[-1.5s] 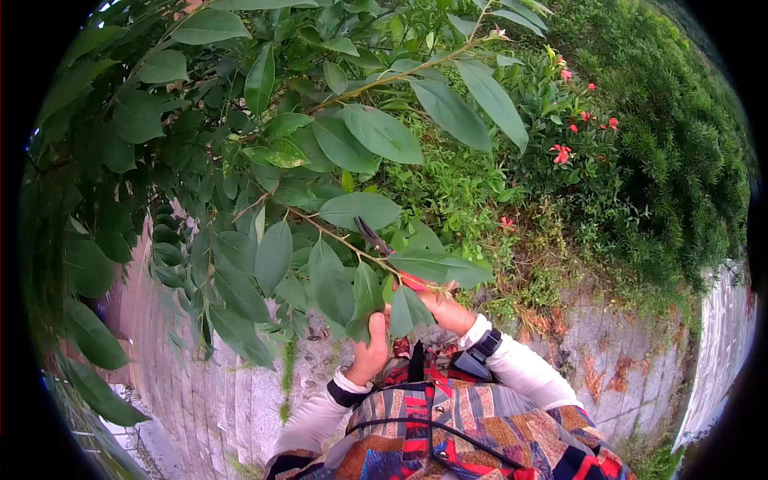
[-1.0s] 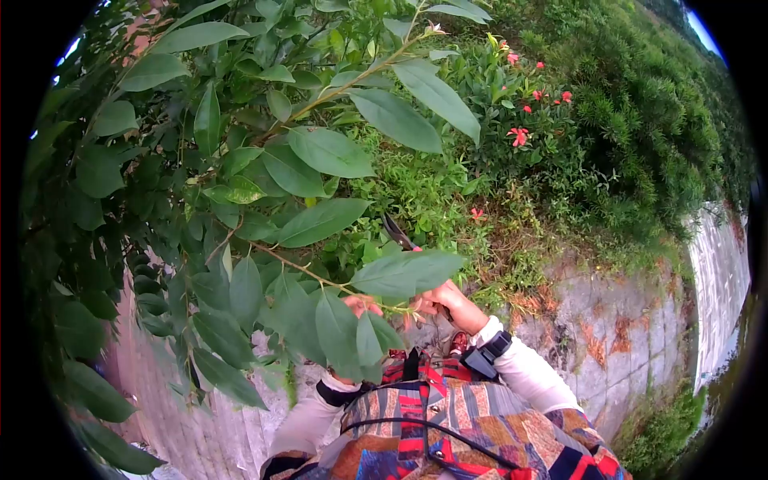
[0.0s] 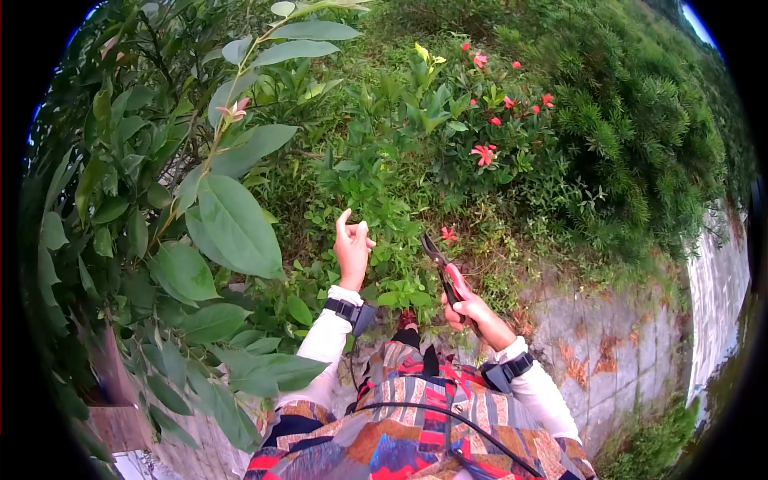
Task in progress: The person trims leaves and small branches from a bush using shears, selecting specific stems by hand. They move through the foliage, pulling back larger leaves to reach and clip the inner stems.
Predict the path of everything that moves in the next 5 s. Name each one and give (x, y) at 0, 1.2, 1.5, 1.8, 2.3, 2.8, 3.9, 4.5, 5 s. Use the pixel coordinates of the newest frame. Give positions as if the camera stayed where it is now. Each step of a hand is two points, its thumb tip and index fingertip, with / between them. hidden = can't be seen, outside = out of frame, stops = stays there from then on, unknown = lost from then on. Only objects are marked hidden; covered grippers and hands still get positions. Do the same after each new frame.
red-handled pruning shears: (449, 275) (393, 211) (383, 209) (382, 206) (385, 204) (384, 202) (393, 203) (386, 210) (397, 204)
left hand: (363, 220)/(351, 208) (347, 209)/(348, 209) (347, 209)/(345, 209) (350, 214)/(347, 213) stops
right hand: (458, 300)/(441, 286) (404, 217)/(398, 231) (394, 212)/(397, 225) (391, 208)/(375, 212) (396, 208)/(380, 203) (395, 207)/(389, 214) (407, 210)/(395, 213) (400, 215)/(382, 209) (412, 213)/(391, 207)

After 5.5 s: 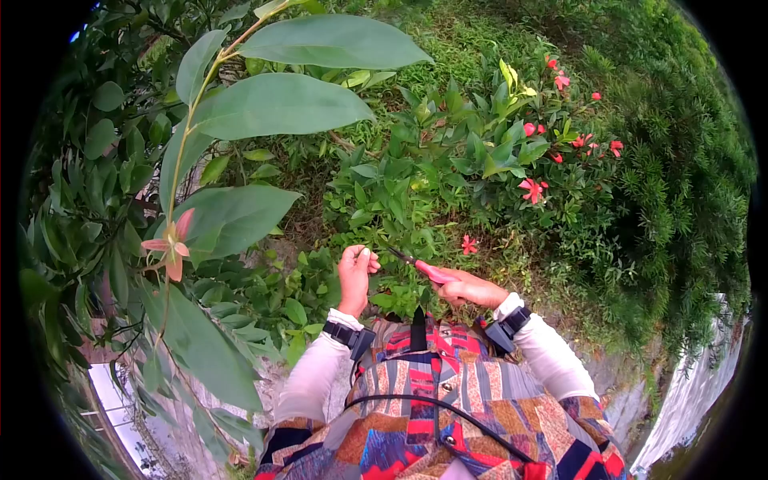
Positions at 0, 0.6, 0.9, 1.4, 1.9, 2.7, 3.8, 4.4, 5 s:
red-handled pruning shears: (425, 269) (403, 261) (410, 254) (425, 260) (441, 248) (400, 252) (400, 247) (401, 253) (452, 233)
left hand: (366, 246)/(367, 245) (367, 253)/(368, 252) (377, 258)/(379, 257) (365, 235)/(358, 222) (386, 209)/(368, 193) (358, 225)/(356, 224) (364, 235)/(362, 233) (359, 237)/(356, 234) (376, 228)/(385, 231)
right hand: (441, 287)/(421, 257) (416, 275)/(396, 251) (423, 272)/(403, 247) (435, 277)/(419, 263) (448, 272)/(437, 234) (409, 268)/(394, 239) (408, 263)/(393, 238) (412, 268)/(396, 259) (459, 258)/(449, 221)

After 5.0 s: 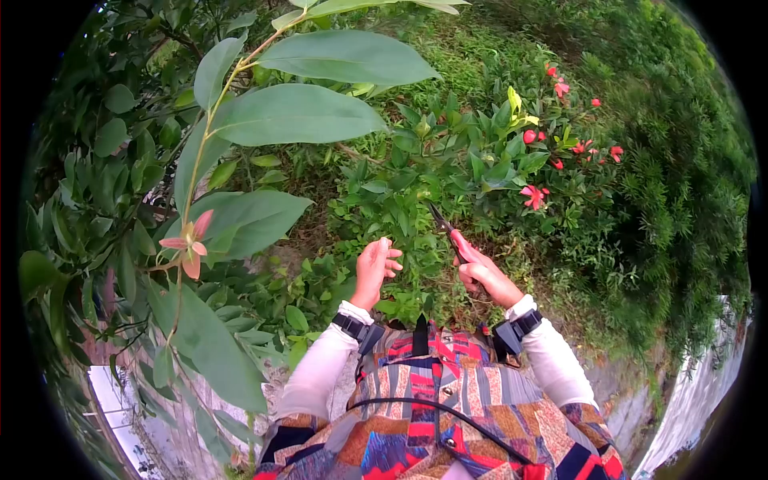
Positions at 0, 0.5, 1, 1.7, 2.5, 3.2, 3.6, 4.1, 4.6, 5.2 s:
red-handled pruning shears: (457, 241) (448, 253) (426, 251) (424, 266) (434, 280) (442, 268) (417, 231) (399, 224) stops
left hand: (383, 236)/(390, 240) (407, 214)/(414, 222) (400, 235)/(405, 244) (400, 255)/(403, 264) (402, 269)/(406, 277) (403, 266)/(407, 275) (397, 273)/(400, 282) stops
right hand: (465, 265)/(454, 230) (451, 273)/(455, 257) (443, 274)/(456, 253) (443, 285)/(451, 266) (449, 295)/(455, 279) (455, 287)/(461, 266) (429, 251)/(439, 233) (408, 244)/(422, 228) stops

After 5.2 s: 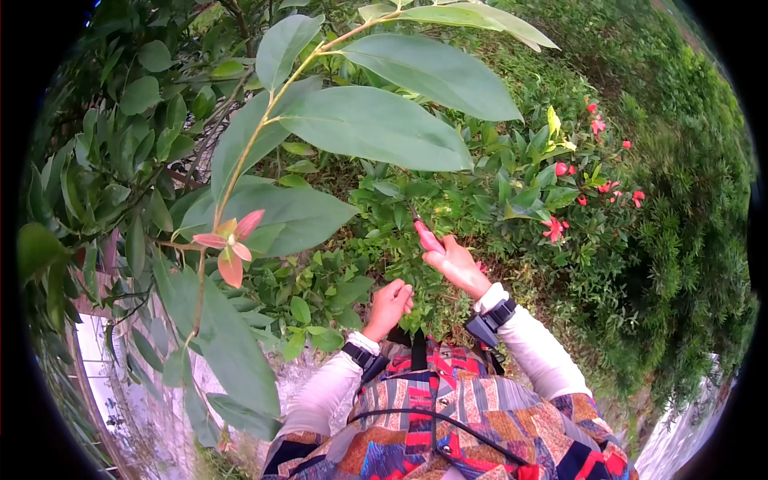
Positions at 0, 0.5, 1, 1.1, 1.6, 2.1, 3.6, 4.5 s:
red-handled pruning shears: (424, 233) (424, 235) (424, 237) (424, 235) (421, 230) (423, 235) (448, 273) (446, 288)
right hand: (427, 252)/(441, 243) (429, 255)/(444, 244) (428, 259)/(443, 246) (427, 257)/(442, 244) (421, 249)/(436, 241) (427, 252)/(436, 246) (459, 300)/(469, 286) (459, 306)/(444, 275)

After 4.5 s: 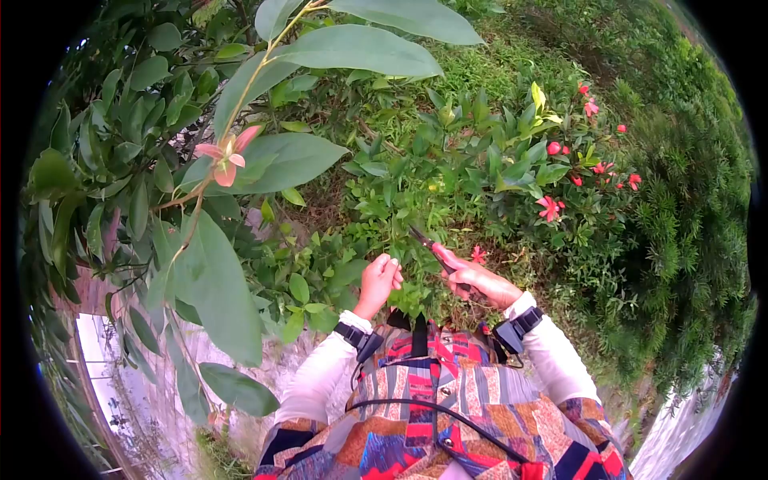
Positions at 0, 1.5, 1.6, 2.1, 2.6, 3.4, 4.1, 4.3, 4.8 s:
red-handled pruning shears: (440, 254) (424, 244) (420, 240) (410, 239) (412, 236) stops
right hand: (453, 272)/(439, 244) (427, 243)/(427, 259) (422, 239)/(423, 255) (416, 251)/(436, 238) (420, 248)/(439, 232) (420, 240)/(438, 221) (418, 237)/(437, 221) (416, 236)/(434, 221) (425, 246)/(435, 228)

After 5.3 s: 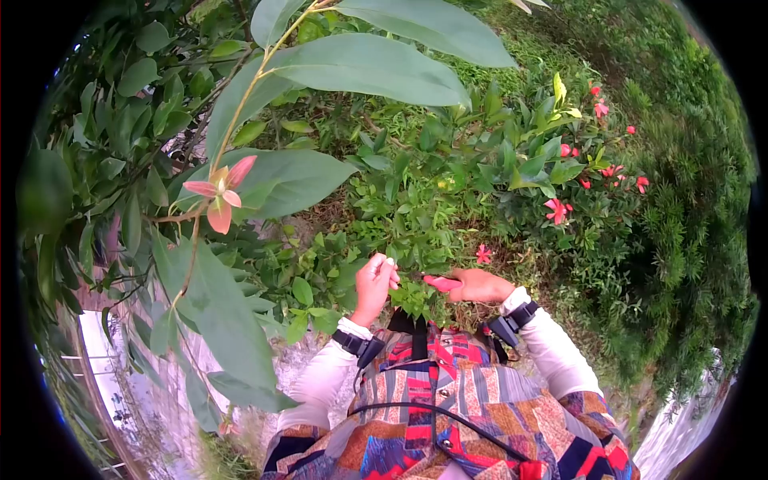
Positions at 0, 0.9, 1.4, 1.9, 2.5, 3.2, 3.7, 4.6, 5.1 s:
red-handled pruning shears: (439, 283) (473, 251) (453, 274) (481, 291) (504, 291) (473, 272) (465, 282) (453, 284) (454, 280)
left hand: (390, 256)/(394, 265) (410, 259)/(402, 251) (432, 250)/(410, 239) (414, 249)/(403, 243) (429, 250)/(431, 246) (433, 260)/(432, 256) (425, 258)/(426, 253) stops
right hand: (450, 291)/(452, 277) (465, 251)/(474, 265) (455, 282)/(457, 291) (485, 304)/(470, 280) (513, 310)/(499, 279) (487, 292)/(497, 276) (476, 306)/(483, 286) (459, 303)/(469, 283) (457, 297)/(468, 280)

